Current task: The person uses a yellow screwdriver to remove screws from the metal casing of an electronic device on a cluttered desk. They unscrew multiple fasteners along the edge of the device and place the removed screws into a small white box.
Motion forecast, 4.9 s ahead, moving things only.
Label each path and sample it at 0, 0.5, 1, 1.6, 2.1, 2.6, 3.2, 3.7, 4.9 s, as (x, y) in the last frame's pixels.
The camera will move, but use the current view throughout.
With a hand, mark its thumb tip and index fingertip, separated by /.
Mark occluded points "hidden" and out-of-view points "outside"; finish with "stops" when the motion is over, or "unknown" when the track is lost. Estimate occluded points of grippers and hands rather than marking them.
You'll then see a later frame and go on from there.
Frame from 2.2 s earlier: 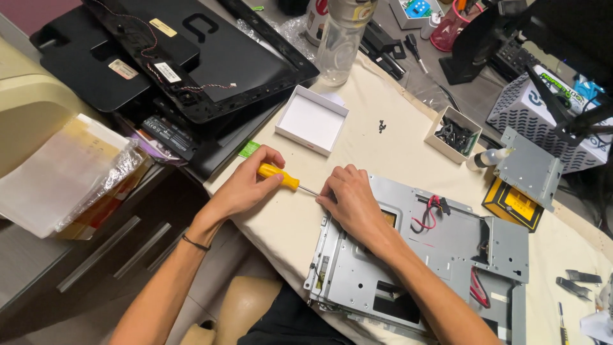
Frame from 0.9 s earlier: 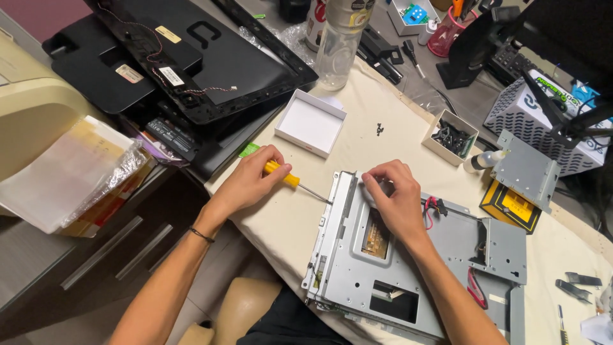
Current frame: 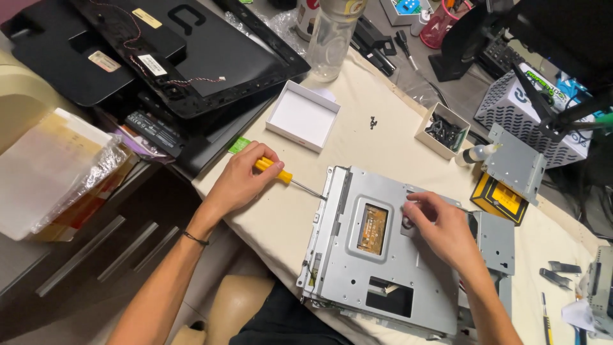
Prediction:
left hand: (280, 169)/(277, 164) (279, 168)/(276, 165) (280, 169)/(277, 165) (279, 170)/(276, 166) (273, 184)/(270, 174) (276, 181)/(275, 165) (275, 172)/(272, 157) (275, 169)/(270, 158) (285, 176)/(280, 180)
right hand: (408, 208)/(407, 199) (393, 202)/(397, 196) (404, 191)/(411, 182) (403, 187)/(409, 185) stops

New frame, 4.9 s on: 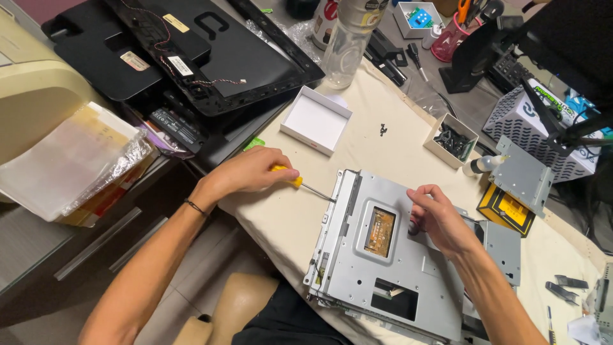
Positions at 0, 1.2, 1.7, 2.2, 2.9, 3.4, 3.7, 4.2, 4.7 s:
left hand: (297, 175)/(292, 179) (298, 189)/(293, 180) (304, 190)/(290, 179) (293, 180)/(294, 174) (292, 156)/(288, 160) (286, 166)/(286, 160) (290, 168)/(279, 158) (290, 150)/(277, 172) (288, 176)/(284, 166)

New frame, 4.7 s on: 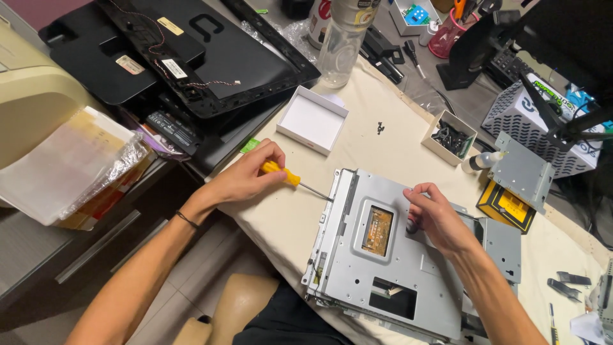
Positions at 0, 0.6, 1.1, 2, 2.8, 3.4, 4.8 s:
left hand: (285, 177)/(281, 167) (285, 188)/(290, 181) (294, 189)/(290, 185) (291, 185)/(293, 179) (290, 177)/(293, 174) (294, 178)/(295, 175) (279, 153)/(277, 162)
right hand: (407, 190)/(412, 192) (406, 189)/(411, 192) (393, 200)/(407, 196) (340, 233)/(354, 184) (340, 230)/(355, 185) (340, 229)/(356, 185) (312, 191)/(316, 190)

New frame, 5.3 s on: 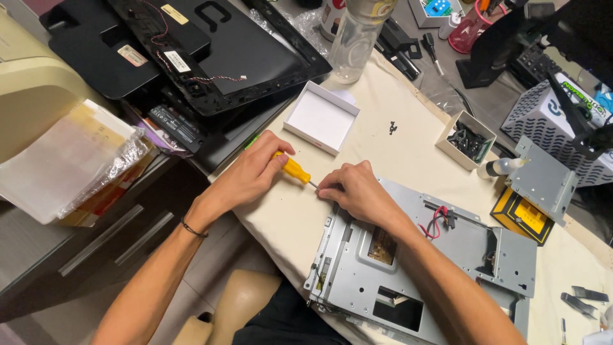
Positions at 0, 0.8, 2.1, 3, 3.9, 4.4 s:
yellow screwdriver: (301, 173) (302, 173) (299, 170) (304, 175) (286, 171) (295, 184)
left hand: (286, 156)/(291, 155) (295, 167)/(290, 158) (295, 151)/(283, 154) (283, 147)/(285, 160) (267, 155)/(256, 164) (284, 167)/(271, 171)
right hand: (317, 193)/(318, 193) (316, 195)/(317, 190) (316, 191)/(316, 185) (360, 208)/(358, 202) (399, 220)/(411, 204) (392, 223)/(420, 197)

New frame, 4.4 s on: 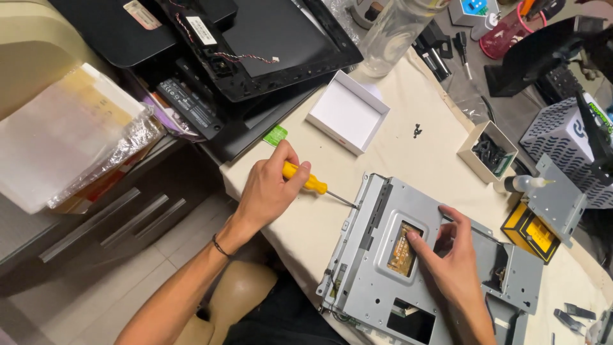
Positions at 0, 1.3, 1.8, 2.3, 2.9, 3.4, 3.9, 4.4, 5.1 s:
left hand: (307, 166)/(292, 169) (305, 165)/(290, 168) (306, 164)/(291, 168) (299, 158)/(285, 166) (296, 158)/(286, 168) (296, 158)/(285, 168) (295, 159)/(283, 168) (295, 159)/(284, 169) (293, 158)/(279, 166)
right hand: (413, 235)/(440, 209) (415, 236)/(439, 209) (415, 236)/(439, 209) (399, 233)/(414, 212) (365, 220)/(367, 216) (364, 220)/(363, 213) (364, 220)/(364, 214) (363, 221)/(363, 215) (391, 219)/(396, 207)

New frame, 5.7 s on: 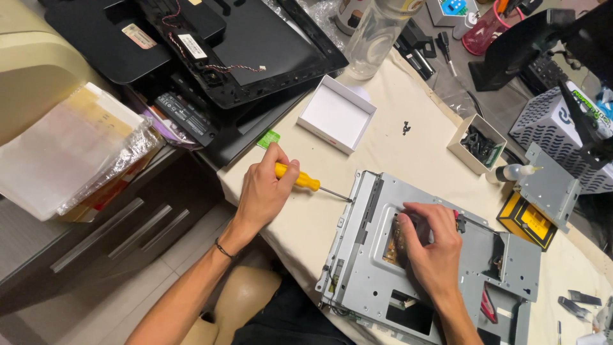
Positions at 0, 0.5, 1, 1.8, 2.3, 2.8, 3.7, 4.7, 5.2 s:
left hand: (295, 162)/(281, 170) (297, 165)/(284, 170) (299, 163)/(284, 168) (305, 171)/(287, 172) (302, 176)/(296, 181) (298, 181)/(314, 178) (312, 188)/(305, 181) stops
right hand: (402, 218)/(404, 208) (400, 217)/(403, 208) (400, 218)/(403, 208) (418, 249)/(429, 243) (420, 246)/(427, 240) (419, 245)/(426, 238) (417, 245)/(425, 236) (411, 238)/(428, 243) (411, 239)/(427, 244)

